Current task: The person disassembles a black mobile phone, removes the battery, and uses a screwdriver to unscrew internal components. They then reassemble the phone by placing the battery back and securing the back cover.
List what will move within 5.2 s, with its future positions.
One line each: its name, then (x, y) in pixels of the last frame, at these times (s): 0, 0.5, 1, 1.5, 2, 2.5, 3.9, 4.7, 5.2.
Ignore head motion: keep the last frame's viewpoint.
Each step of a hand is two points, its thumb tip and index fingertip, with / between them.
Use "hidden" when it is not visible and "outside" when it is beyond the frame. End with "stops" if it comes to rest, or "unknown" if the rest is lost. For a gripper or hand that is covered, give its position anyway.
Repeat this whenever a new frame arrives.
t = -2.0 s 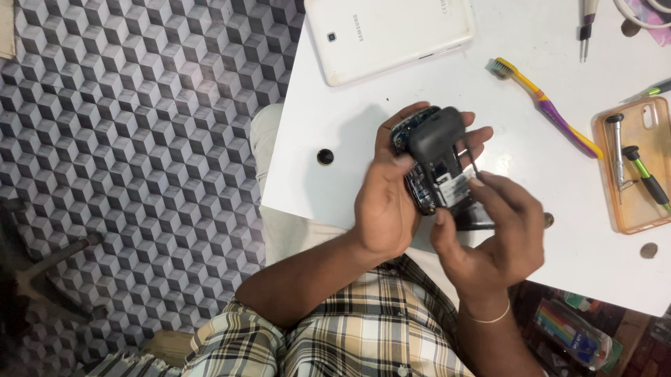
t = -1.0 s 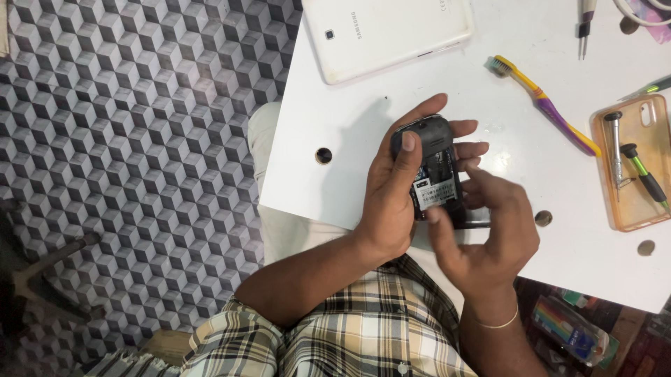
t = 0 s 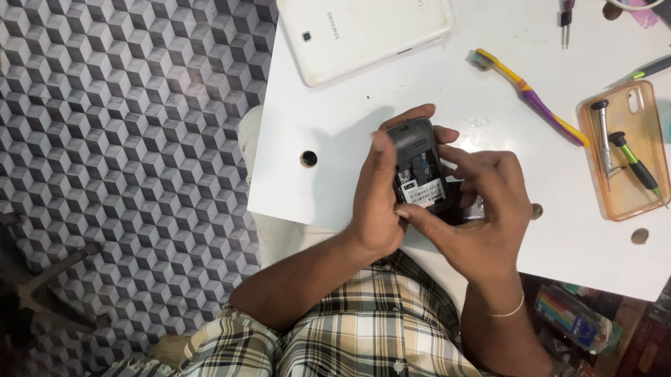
black phone body with blue circuit board: (416, 168) (418, 170) (410, 159) (421, 174) (425, 180) (422, 175) (430, 182) (430, 182) (427, 193)
black phone inner housing with white label: (418, 168) (479, 171) (502, 147) (507, 131) stops
small black speaker module: hidden (411, 136) (408, 132) (418, 145) (432, 154) (481, 150) (441, 160) (438, 165) (430, 177)
left hand: (370, 136)/(431, 112) (407, 139)/(428, 115) (414, 156)/(412, 130) (423, 177)/(423, 144) (430, 186)/(429, 150) (423, 177)/(424, 147) (435, 190)/(437, 155) (436, 193)/(439, 149) (423, 189)/(435, 165)
right hand: (400, 212)/(447, 152) (470, 203)/(481, 158) (505, 168)/(535, 135) (433, 160)/(430, 138) (444, 161)/(443, 128) (471, 158)/(492, 125) (443, 167)/(455, 140) (444, 171)/(454, 146) (437, 176)/(450, 156)

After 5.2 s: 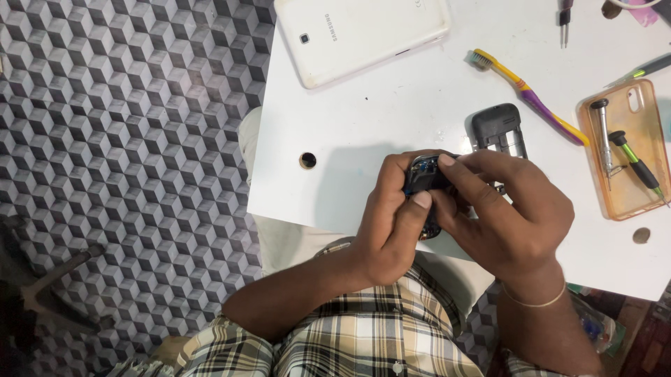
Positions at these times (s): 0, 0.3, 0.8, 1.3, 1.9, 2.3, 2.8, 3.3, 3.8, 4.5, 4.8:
black phone body with blue circuit board: (426, 196) (426, 191) (430, 192) (429, 190) (422, 194) (422, 194) (428, 185) (433, 174) (433, 175) (427, 176) (416, 168)
small black speaker module: (429, 180) (438, 176) (437, 171) (435, 172) (427, 176) (424, 177) (434, 160) (439, 143) (437, 144) (435, 145) (421, 138)
left hand: (422, 192)/(434, 168) (419, 184)/(429, 163) (426, 188)/(436, 167) (431, 188)/(435, 165) (421, 184)/(433, 164) (422, 182)/(432, 173) (427, 157)/(432, 167) (429, 155)/(444, 141) (432, 154)/(450, 130) (429, 152)/(445, 134) (414, 140)/(432, 119)
right hand: (436, 179)/(449, 159) (438, 177)/(459, 158) (438, 177)/(456, 150) (441, 174)/(451, 146) (427, 179)/(442, 154) (426, 180)/(443, 159) (431, 165)/(456, 139) (442, 156)/(459, 128) (440, 157)/(453, 128) (437, 160)/(449, 130) (494, 156)/(537, 124)

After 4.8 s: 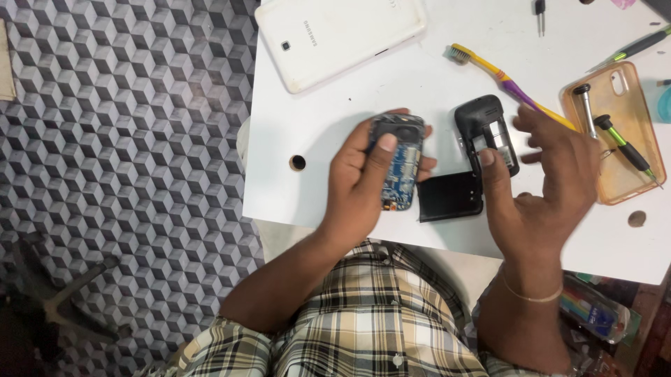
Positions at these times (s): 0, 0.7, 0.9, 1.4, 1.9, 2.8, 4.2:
black phone body with blue circuit board: (396, 162) (379, 151) (380, 149) (392, 153) (390, 157) (387, 158) (396, 168)
black phone inner housing with white label: (486, 138) (495, 135) (428, 164) (392, 157) (387, 159) (383, 160) (396, 171)
small black speaker module: (398, 133) (374, 119) (376, 120) hidden hidden hidden hidden
left hand: (391, 135)/(410, 113) (350, 123)/(378, 102) (334, 131)/(378, 97) (315, 149)/(386, 98) (321, 154)/(386, 102) (361, 143)/(384, 103) (376, 142)/(402, 135)
right hand: (472, 146)/(510, 111) (475, 154)/(509, 131) (413, 195)/(449, 160) (385, 182)/(420, 155) (378, 181)/(412, 152) (371, 180)/(409, 155) (407, 128)/(406, 114)

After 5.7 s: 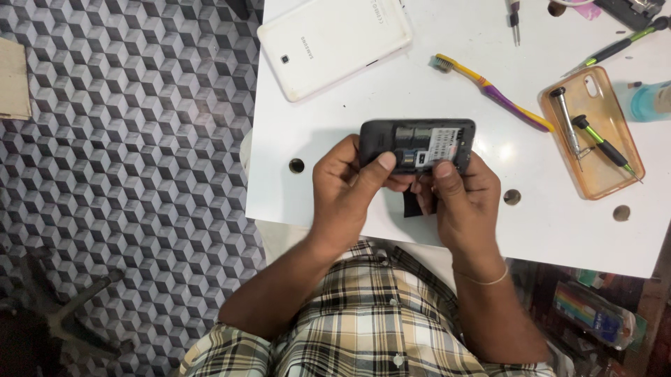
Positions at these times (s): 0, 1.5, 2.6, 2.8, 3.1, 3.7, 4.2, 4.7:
black phone body with blue circuit board: (416, 148) (434, 173) (441, 146) (453, 163) (447, 166) (432, 170) (439, 172) (414, 142)
black phone inner housing with white label: (416, 147) (434, 171) (441, 143) (453, 160) (447, 161) (432, 164) (439, 171) (415, 141)
left hand: (386, 154)/(392, 155) (417, 197)/(407, 164) (406, 154)/(417, 138) (414, 172)/(425, 149) (415, 173)/(427, 145) (401, 171)/(419, 154) (416, 197)/(419, 143) (403, 158)/(408, 167)
right hand: (446, 165)/(428, 164) (486, 169)/(457, 158) (453, 153)/(455, 145) (479, 166)/(475, 145) (466, 169)/(470, 147) (432, 172)/(442, 165) (443, 185)/(444, 175) (472, 176)/(498, 150)

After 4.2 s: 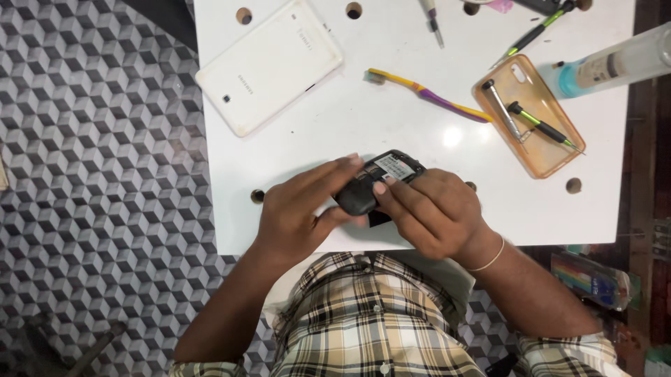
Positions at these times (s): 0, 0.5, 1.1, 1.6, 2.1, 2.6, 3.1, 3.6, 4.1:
black phone body with blue circuit board: (380, 182) (361, 154) (310, 132) (308, 131) (305, 131) (305, 129) (344, 151) (350, 154) (354, 154)
black phone inner housing with white label: (380, 181) (361, 153) (310, 132) (308, 131) (305, 131) (305, 129) (344, 151) (350, 154) (354, 154)
green and black screwdriver: (540, 126) (540, 126) (623, 143) (522, 142) (602, 130) (543, 136) (526, 136) (532, 129) (440, 118)
silver screwdriver with black cap: (504, 112) (504, 112) (504, 112) (504, 112) (554, 99) (525, 109) stops
left hand: (361, 211)/(354, 158) (350, 172)/(362, 177) (297, 149)/(317, 161) (294, 152)/(315, 156) (292, 152)/(312, 156) (293, 152)/(312, 154) (333, 175)/(341, 175) (339, 175)/(346, 174) (339, 177)/(347, 175)
right hand: (388, 194)/(384, 184) (415, 179)/(434, 151) (608, 157)/(611, 141) (503, 144)/(513, 135) (563, 127)/(579, 119) (532, 131)/(538, 122) (514, 137)/(530, 127) (533, 125)/(545, 114) (419, 118)/(419, 109)

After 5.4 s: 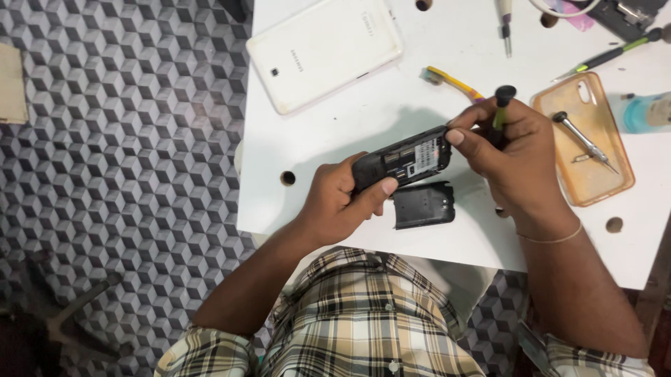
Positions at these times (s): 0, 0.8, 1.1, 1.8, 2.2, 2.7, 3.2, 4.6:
black phone body with blue circuit board: (403, 161) (406, 162) (405, 164) (407, 176) (404, 170) (402, 169) (400, 167) (408, 158)
black phone inner housing with white label: (403, 161) (406, 162) (405, 164) (407, 176) (404, 170) (402, 169) (400, 167) (408, 158)
green and black screwdriver: (499, 120) (506, 112) (508, 114) (535, 115) (576, 135) (542, 183) (528, 178) (488, 127)
left hand: (392, 184)/(393, 175) (389, 184)/(391, 181) (388, 185)/(392, 181) (385, 195)/(391, 196) (384, 191)/(392, 185) (384, 188)/(389, 187) (383, 188)/(389, 186) (396, 172)/(402, 171)
right hand: (448, 133)/(456, 123) (471, 129)/(477, 125) (479, 124)/(471, 129) (534, 123)/(503, 137) (567, 148)/(589, 115) (536, 181)/(578, 169) (512, 167)/(557, 157) (471, 135)/(521, 127)

